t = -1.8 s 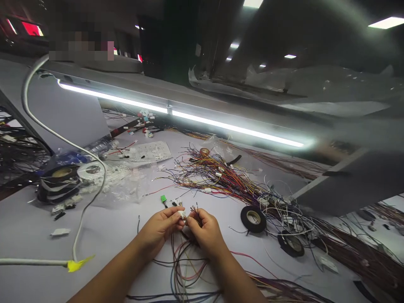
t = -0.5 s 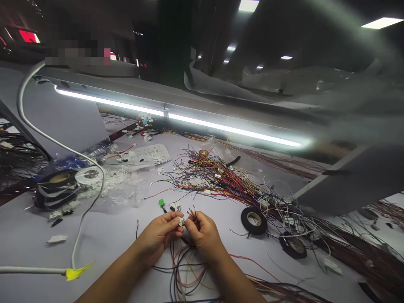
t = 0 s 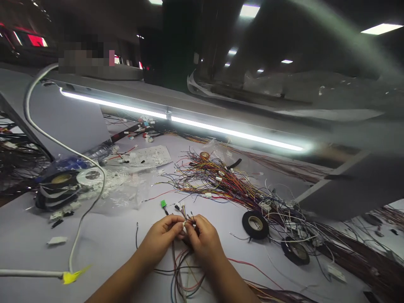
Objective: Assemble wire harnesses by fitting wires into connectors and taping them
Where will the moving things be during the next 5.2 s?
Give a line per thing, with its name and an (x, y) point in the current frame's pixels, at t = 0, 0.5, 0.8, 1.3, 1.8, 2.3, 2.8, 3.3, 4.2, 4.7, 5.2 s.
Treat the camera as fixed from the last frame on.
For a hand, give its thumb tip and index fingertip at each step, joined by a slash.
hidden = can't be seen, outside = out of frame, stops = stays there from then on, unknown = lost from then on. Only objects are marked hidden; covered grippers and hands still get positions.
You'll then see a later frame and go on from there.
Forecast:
multicolored wire harness with connectors: (184, 263) (184, 263) (184, 265) (186, 265) (187, 262) (186, 264) (186, 265) (187, 266) (186, 270) stops
left hand: (176, 227)/(176, 225) (175, 225)/(176, 214) (175, 223)/(174, 217) (175, 225)/(174, 224) (172, 221)/(165, 218) (174, 224)/(165, 219) (175, 227)/(172, 226) (175, 225)/(174, 224) (175, 227)/(177, 230) (178, 230)/(180, 230) (173, 222)/(174, 222)
right hand: (180, 228)/(179, 233) (178, 230)/(179, 237) (178, 231)/(179, 236) (182, 225)/(182, 231) (186, 221)/(186, 226) (181, 228)/(181, 233) (182, 232)/(181, 236) (181, 231)/(179, 235) (177, 235)/(179, 224) (180, 228)/(179, 229) (183, 229)/(181, 232)

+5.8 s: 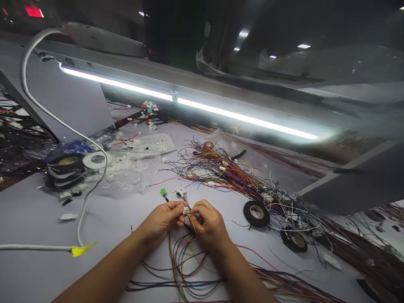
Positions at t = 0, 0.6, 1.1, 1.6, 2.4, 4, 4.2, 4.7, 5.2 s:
multicolored wire harness with connectors: (185, 252) (186, 252) (186, 253) (185, 253) (185, 253) (183, 253) (183, 253) (176, 198) (176, 228)
left hand: (177, 210)/(179, 209) (177, 209)/(178, 208) (176, 209)/(176, 208) (180, 211)/(181, 219) (177, 210)/(179, 210) (177, 209)/(177, 210) (179, 210)/(178, 211) (179, 219)/(181, 221) (174, 211)/(176, 212)
right hand: (183, 219)/(181, 220) (184, 216)/(181, 218) (184, 213)/(180, 213) (185, 215)/(179, 206) (183, 218)/(182, 222) (182, 218)/(178, 218) (182, 218)/(178, 219) unknown

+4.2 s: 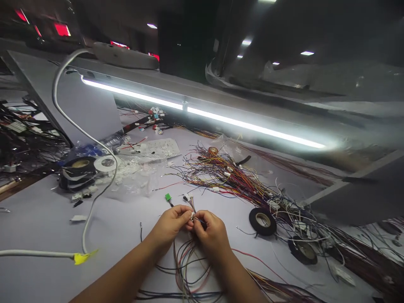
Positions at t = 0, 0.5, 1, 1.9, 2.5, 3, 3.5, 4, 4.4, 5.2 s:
multicolored wire harness with connectors: (189, 259) (181, 203) (182, 234) (184, 251) (178, 243) (106, 290) (157, 280) (199, 277) (168, 266) (133, 271)
black tape roll: (263, 221) (263, 221) (263, 221) (263, 221) (263, 221) (263, 221) (263, 221) (265, 222) (190, 213) (112, 215)
left hand: (185, 215)/(184, 216) (185, 225)/(186, 226) (181, 216)/(182, 217) (185, 217)/(183, 214) (181, 215)/(181, 213) (45, 250)/(62, 242) (75, 232)/(97, 222) (100, 224)/(103, 212) (96, 223)/(98, 219) (72, 247)/(81, 243)

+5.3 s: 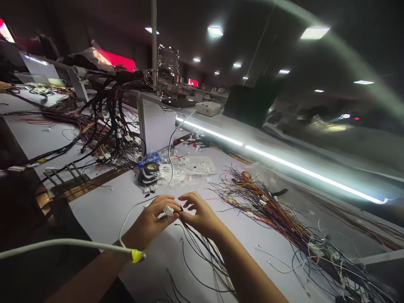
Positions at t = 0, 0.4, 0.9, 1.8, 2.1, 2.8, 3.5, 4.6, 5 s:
multicolored wire harness with connectors: (203, 251) (215, 276) (208, 262) (223, 266) (248, 278) (235, 289) (265, 299) (242, 291) (246, 299)
black tape roll: (179, 210) (177, 235) (175, 233) (197, 229) (200, 249) (208, 255) (209, 262) (258, 259) (228, 279)
left hand: (169, 218)/(171, 217) (172, 211)/(170, 213) (175, 207)/(175, 204) (180, 207)/(193, 217) (180, 195)/(185, 191) (207, 220)/(210, 225) (210, 210)/(212, 212) (210, 226)/(214, 231) (224, 231)/(226, 237)
right hand: (174, 218)/(171, 204) (174, 245)/(164, 218) (180, 236)/(177, 209) (207, 233)/(210, 218) (196, 243)/(193, 234) (213, 247)/(217, 227) (210, 263)/(201, 250) (241, 250)/(233, 241) (228, 267)/(229, 245)

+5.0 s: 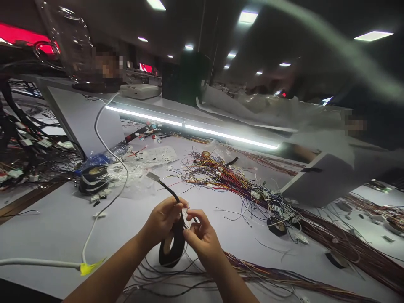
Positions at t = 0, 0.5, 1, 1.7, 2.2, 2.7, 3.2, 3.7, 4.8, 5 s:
multicolored wire harness with connectors: (193, 252) (202, 251) (190, 253) (192, 247) (188, 240) (176, 249) (191, 242) (185, 245) (194, 232) (193, 232)
black tape roll: (172, 245) (166, 248) (198, 221) (196, 218) (186, 223) (191, 233) (239, 217) stops
left hand: (172, 208)/(177, 211) (171, 204)/(172, 212) (175, 213)/(171, 230) (176, 219)/(172, 234) (173, 224)/(173, 234) (171, 213)/(170, 229) (161, 239)/(162, 239) (156, 246)/(161, 246) (137, 209)/(141, 210) (135, 207)/(141, 208)
right hand: (179, 235)/(180, 217) (167, 247)/(165, 229) (190, 220)/(187, 218) (188, 224)/(191, 213) (176, 226)/(171, 223) (172, 255)/(176, 265) (203, 229)/(195, 223) (177, 245)/(176, 249) (143, 212)/(140, 211) (144, 211)/(139, 212)

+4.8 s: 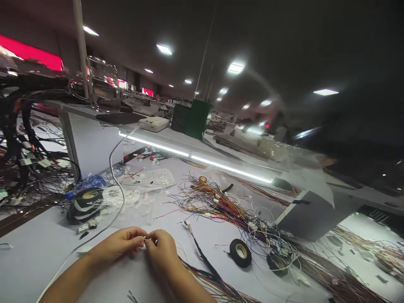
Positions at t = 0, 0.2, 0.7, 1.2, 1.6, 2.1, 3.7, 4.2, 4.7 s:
multicolored wire harness with connectors: (196, 271) (195, 271) (188, 270) (179, 263) (180, 262) (182, 264) (186, 262) (186, 264) (194, 262)
left hand: (137, 241)/(138, 242) (135, 238)/(139, 240) (133, 239)/(137, 241) (131, 247)/(133, 249) (131, 249)/(137, 241) (110, 238)/(114, 238) (107, 195)/(108, 193) (128, 201)/(127, 199) (128, 207)/(125, 208)
right hand: (141, 244)/(137, 243) (142, 244)/(137, 245) (139, 251)/(137, 242) (136, 252)/(132, 256) (137, 252)/(132, 256) (138, 252)/(135, 256) (137, 256)/(131, 260) (137, 255)/(131, 259) (146, 242)/(141, 246)

